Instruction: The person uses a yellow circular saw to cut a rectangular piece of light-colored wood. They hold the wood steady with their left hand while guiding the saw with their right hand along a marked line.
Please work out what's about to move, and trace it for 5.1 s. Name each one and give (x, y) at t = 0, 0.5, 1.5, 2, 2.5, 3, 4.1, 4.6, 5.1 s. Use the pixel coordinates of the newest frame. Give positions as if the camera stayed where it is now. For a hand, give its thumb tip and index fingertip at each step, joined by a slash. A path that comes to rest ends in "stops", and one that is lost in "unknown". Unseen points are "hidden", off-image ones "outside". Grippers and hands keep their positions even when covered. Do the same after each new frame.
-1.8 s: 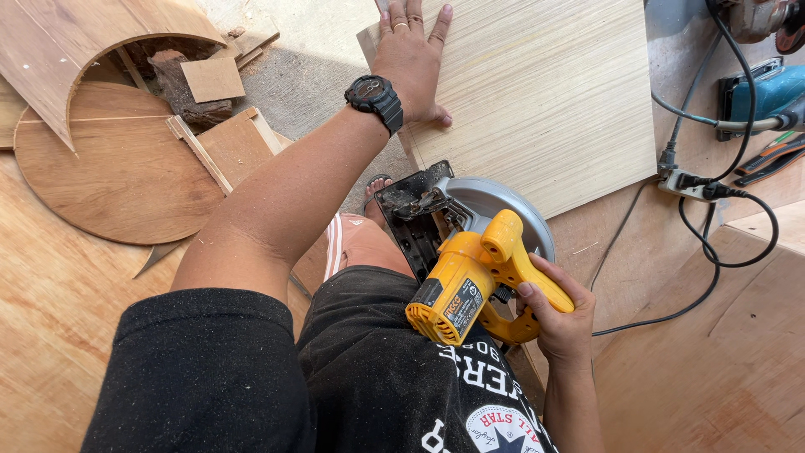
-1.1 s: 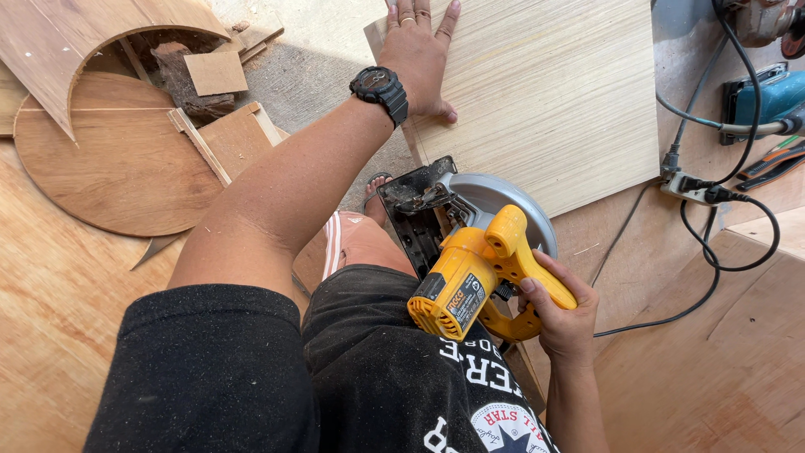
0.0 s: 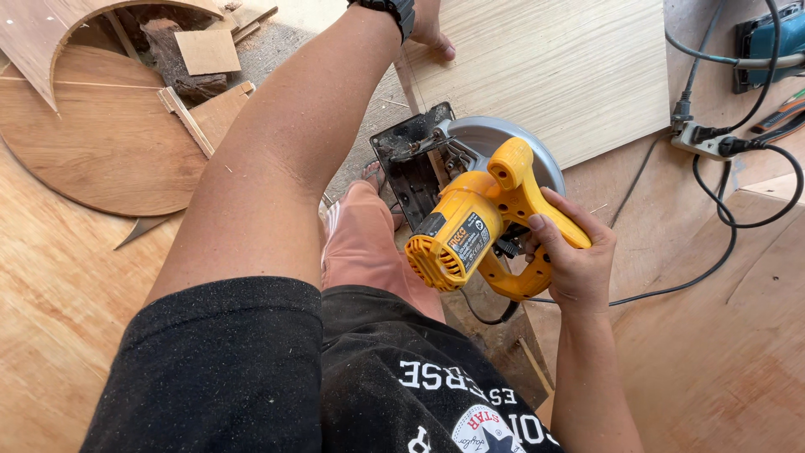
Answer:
left hand: (455, 58)/(429, 20) (460, 64)/outside (457, 73)/outside (459, 70)/outside stops
right hand: (532, 217)/(541, 192) (537, 225)/(545, 199) (535, 226)/(543, 203) (535, 226)/(542, 202) (535, 232)/(541, 208) (536, 232)/(543, 210) stops

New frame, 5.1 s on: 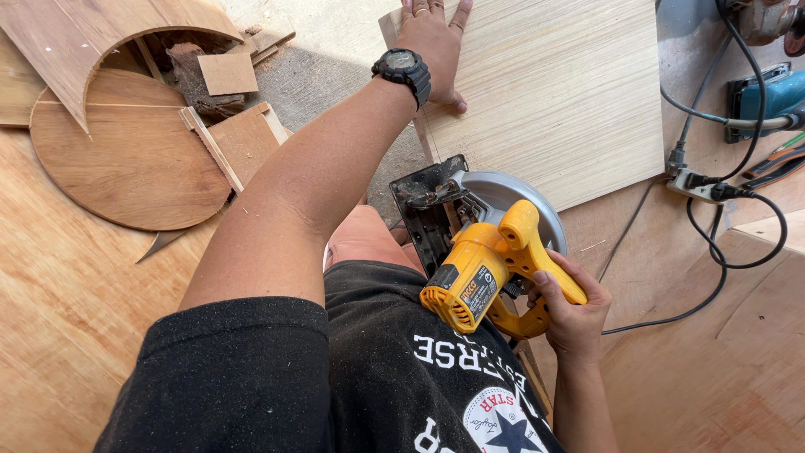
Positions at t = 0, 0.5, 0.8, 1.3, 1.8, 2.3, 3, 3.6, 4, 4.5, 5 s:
yellow circular saw: (485, 245) (485, 244) (484, 241) (483, 238) (483, 236) (482, 236) (483, 235) (482, 233) stops

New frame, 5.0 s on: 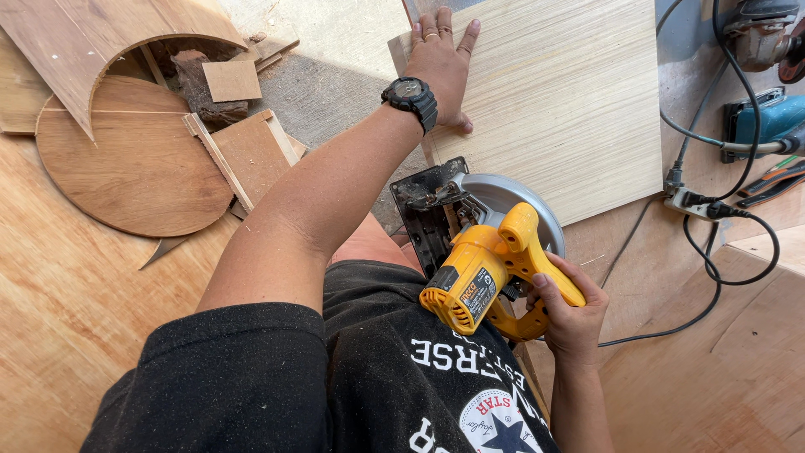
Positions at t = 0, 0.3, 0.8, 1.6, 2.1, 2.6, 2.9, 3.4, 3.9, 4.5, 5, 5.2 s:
yellow circular saw: (485, 247) (485, 245) (485, 243) (484, 240) (483, 239) (484, 239) (483, 238) (482, 236) (482, 234) (481, 231) stops
left hand: (471, 135)/(475, 21) (471, 135)/(475, 21) (471, 136)/(475, 21) (471, 136)/(475, 22) (471, 137)/(476, 22) (475, 114)/(476, 24) stops
right hand: (537, 277)/(541, 257) (537, 276)/(541, 255) (536, 273)/(540, 252) (534, 270)/(541, 249) (535, 267)/(541, 248) (535, 265)/(541, 245) (534, 264)/(540, 245) (534, 264)/(540, 245) (534, 263)/(540, 244) (534, 259)/(539, 240) stops

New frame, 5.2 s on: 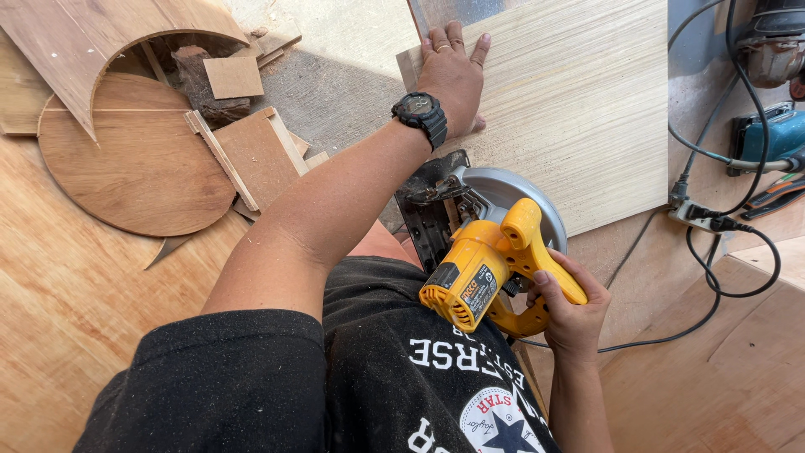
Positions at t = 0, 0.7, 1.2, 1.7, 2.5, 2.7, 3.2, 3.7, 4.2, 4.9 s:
yellow circular saw: (485, 242) (484, 237) (483, 235) (484, 233) (484, 229) (484, 229) (483, 227) (482, 226) (480, 223) (480, 219)
left hand: (483, 129)/(486, 34) (483, 130)/(487, 36) (462, 91)/(487, 40) (467, 75)/(487, 39) (469, 78)/(487, 40) stops
right hand: (538, 272)/(545, 252) (537, 267)/(544, 248) (536, 264)/(543, 244) (537, 263)/(544, 242) (538, 259)/(543, 238) (536, 258)/(543, 238) (534, 256)/(542, 237) stops

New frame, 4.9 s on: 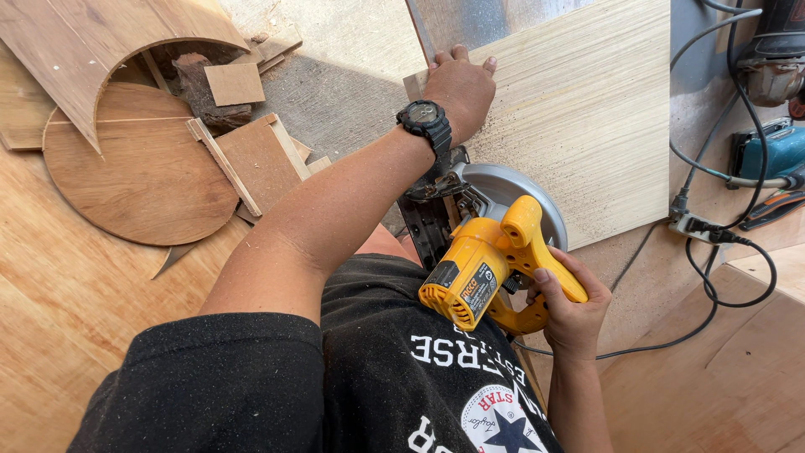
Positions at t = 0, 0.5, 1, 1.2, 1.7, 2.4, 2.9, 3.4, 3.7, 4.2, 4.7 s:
right hand: (538, 270)/(545, 250) (537, 268)/(544, 249) (537, 265)/(543, 246) (537, 264)/(543, 245) (537, 263)/(543, 245) (536, 262)/(543, 244) (536, 261)/(543, 243) (537, 259)/(543, 241) stops

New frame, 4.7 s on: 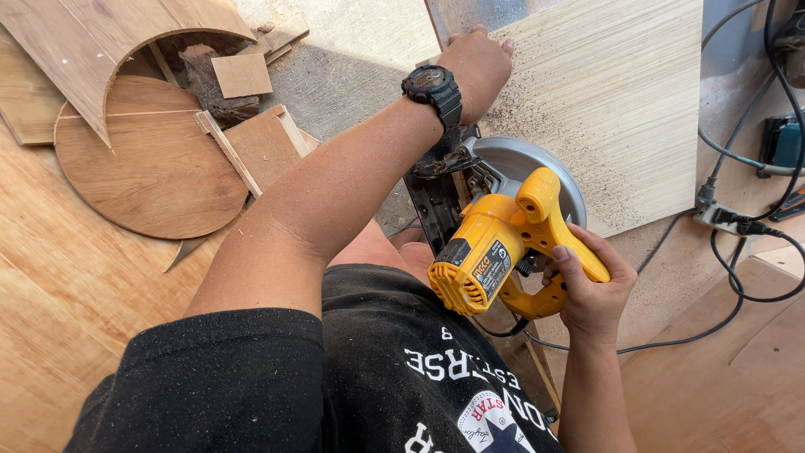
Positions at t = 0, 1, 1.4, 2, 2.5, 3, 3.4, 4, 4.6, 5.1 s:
yellow circular saw: (499, 216) (497, 212) (496, 211) (494, 209) (495, 206) (495, 203) (494, 202) (494, 200) stops
left hand: (475, 89)/(511, 41) (477, 85)/(513, 41) (477, 79)/(512, 42) (483, 67)/(507, 44) (487, 65)/(504, 50) (485, 65)/(505, 48) (483, 68)/(506, 48) (486, 62)/(505, 49) (485, 65)/(503, 52) (482, 66)/(495, 64)
right hand: (557, 247)/(565, 228) (557, 242)/(565, 223) (555, 240)/(564, 221) (553, 236)/(562, 217) (553, 234)/(563, 215) (552, 232)/(562, 212) (552, 230)/(562, 211) (552, 228)/(561, 209) (552, 225)/(561, 206) (550, 222)/(560, 203)

